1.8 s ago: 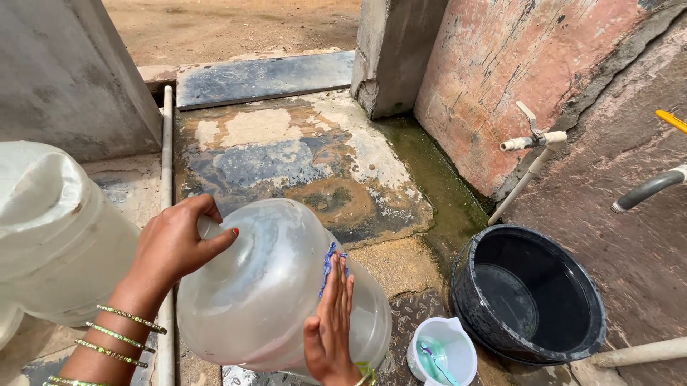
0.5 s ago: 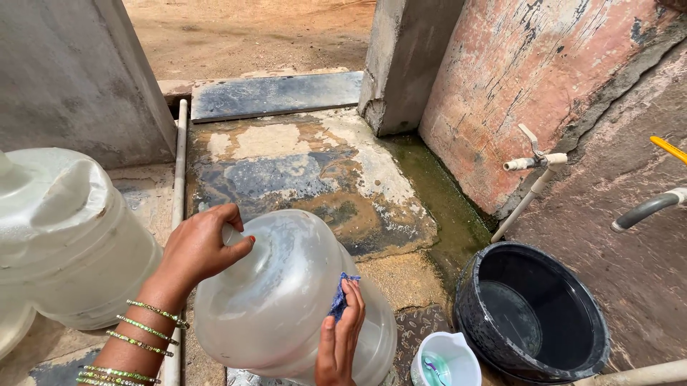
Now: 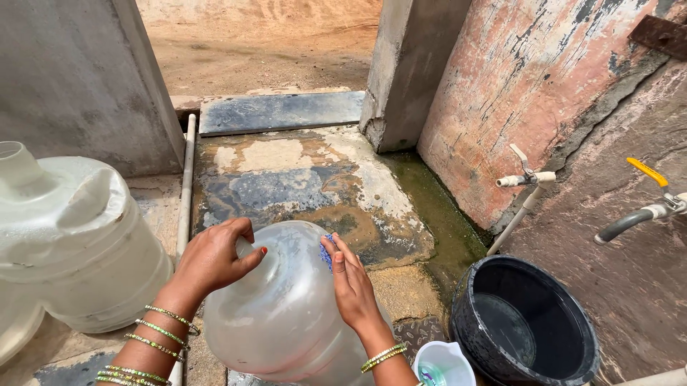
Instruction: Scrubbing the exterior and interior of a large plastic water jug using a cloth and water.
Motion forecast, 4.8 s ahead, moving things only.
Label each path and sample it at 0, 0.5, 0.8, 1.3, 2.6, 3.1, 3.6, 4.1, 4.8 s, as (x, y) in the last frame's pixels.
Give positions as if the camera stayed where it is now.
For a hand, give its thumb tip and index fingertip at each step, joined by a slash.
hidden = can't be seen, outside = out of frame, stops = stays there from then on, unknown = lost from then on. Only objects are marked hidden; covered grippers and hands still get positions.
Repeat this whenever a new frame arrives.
large clear plastic water jug: (295, 311) (304, 319) (297, 329) (300, 312) (290, 304) (284, 298) (284, 298) (290, 294) (295, 291)
blue scrubbing cloth: (326, 252) (288, 300) (333, 306) (359, 314) (395, 329) (388, 326) (395, 360) (348, 314) (356, 286)
left hand: (263, 252)/(247, 243) (259, 257)/(249, 253) (255, 264)/(244, 262) (256, 249)/(244, 244) (236, 247)/(221, 240) (222, 241)/(206, 240) (223, 224)/(189, 221) (226, 240)/(194, 232) (243, 238)/(225, 229)
right hand: (337, 252)/(323, 239) (261, 346)/(272, 297) (310, 348)/(328, 294) (351, 331)/(367, 310) (387, 328)/(391, 322) (374, 330)/(391, 322) (416, 334)/(391, 338) (333, 342)/(352, 309) (375, 293)/(359, 274)

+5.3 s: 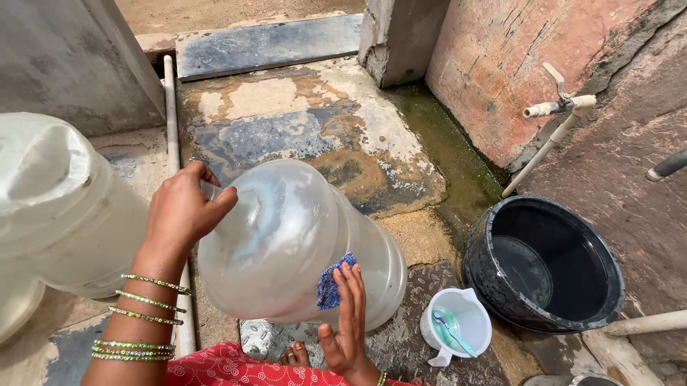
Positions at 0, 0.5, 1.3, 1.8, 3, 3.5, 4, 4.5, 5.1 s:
large clear plastic water jug: (298, 247) (296, 257) (296, 259) (293, 269) (297, 254) (294, 261) (289, 260) (291, 253) (295, 246)
blue scrubbing cloth: (335, 281) (284, 303) (240, 277) (394, 258) (396, 268) (386, 257) (375, 244) (392, 269) (385, 255)
left hand: (231, 194)/(213, 187) (238, 199)/(215, 195) (226, 202)/(209, 205) (258, 227)/(234, 206) (255, 197)/(231, 182) (251, 203)/(225, 185) (254, 202)/(230, 183) (245, 194)/(222, 184) (249, 196)/(227, 182)
right hand: (329, 319)/(345, 265) (283, 330)/(278, 287) (215, 338)/(221, 281) (403, 256)/(407, 247) (385, 284)/(405, 259) unknown

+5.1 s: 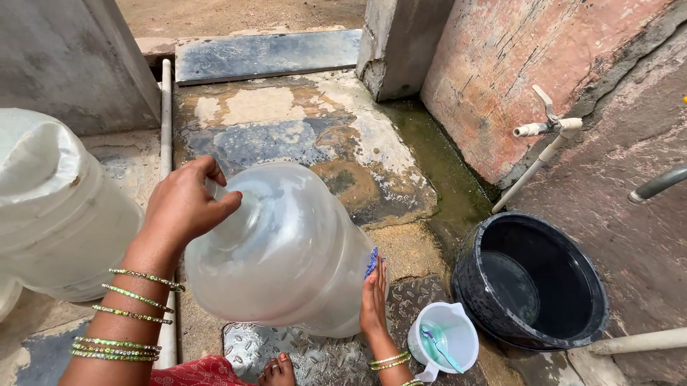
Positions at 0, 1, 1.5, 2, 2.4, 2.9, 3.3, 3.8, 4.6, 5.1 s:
large clear plastic water jug: (281, 251) (286, 237) (282, 236) (281, 235) (291, 240) (287, 247) (298, 256) (290, 255) (284, 245) (286, 255)
blue scrubbing cloth: (372, 264) (326, 284) (342, 269) (345, 266) (358, 246) (311, 228) (305, 249) (311, 264) (319, 285) (348, 252)
left hand: (238, 200)/(216, 186) (235, 188)/(216, 176) (230, 190)/(211, 176) (231, 189)/(210, 176) (263, 200)/(244, 185) (280, 207)/(261, 192) (283, 212)/(267, 200) (277, 209)/(263, 198) (223, 206)/(207, 196) (212, 215)/(198, 204)
right hand: (366, 279)/(379, 255) (286, 327)/(318, 277) (319, 276)/(338, 254) (328, 269)/(340, 250) (366, 254)/(359, 226) (294, 259)/(297, 219) (271, 291)/(290, 239) (218, 321)/(217, 282) (308, 324)/(332, 269) (347, 287)/(351, 237)

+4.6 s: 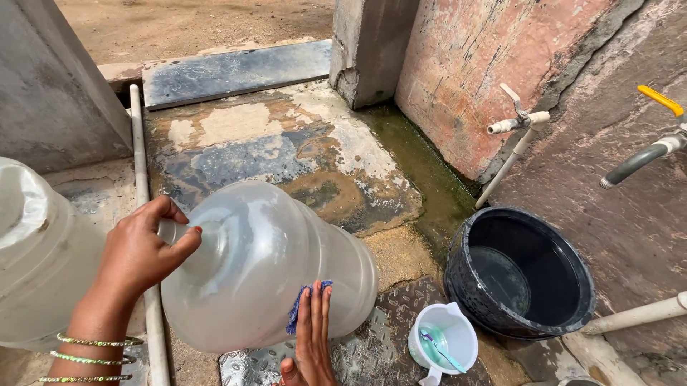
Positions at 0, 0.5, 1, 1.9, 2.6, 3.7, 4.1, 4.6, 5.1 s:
large clear plastic water jug: (265, 268) (268, 277) (253, 279) (255, 273) (253, 273) (258, 264) (259, 270) stops
blue scrubbing cloth: (304, 305) (330, 267) (380, 281) (352, 286) (373, 282) (336, 274) (384, 307) (335, 270) (378, 290)
left hand: (198, 235)/(179, 227) (187, 246)/(172, 235) (162, 244)/(149, 238) (169, 241)/(136, 234) (164, 230)/(128, 233) (161, 230)/(137, 233) (163, 227)/(140, 232) (180, 233)/(146, 225) (183, 233)/(149, 227)
right hand: (296, 347)/(316, 286) (332, 304)/(332, 251) (393, 280)/(385, 276) (333, 306)/(359, 281) (360, 285)/(376, 279) (310, 318)/(336, 270) (408, 285)/(374, 293) (317, 309)/(337, 273) (349, 311)/(376, 290)

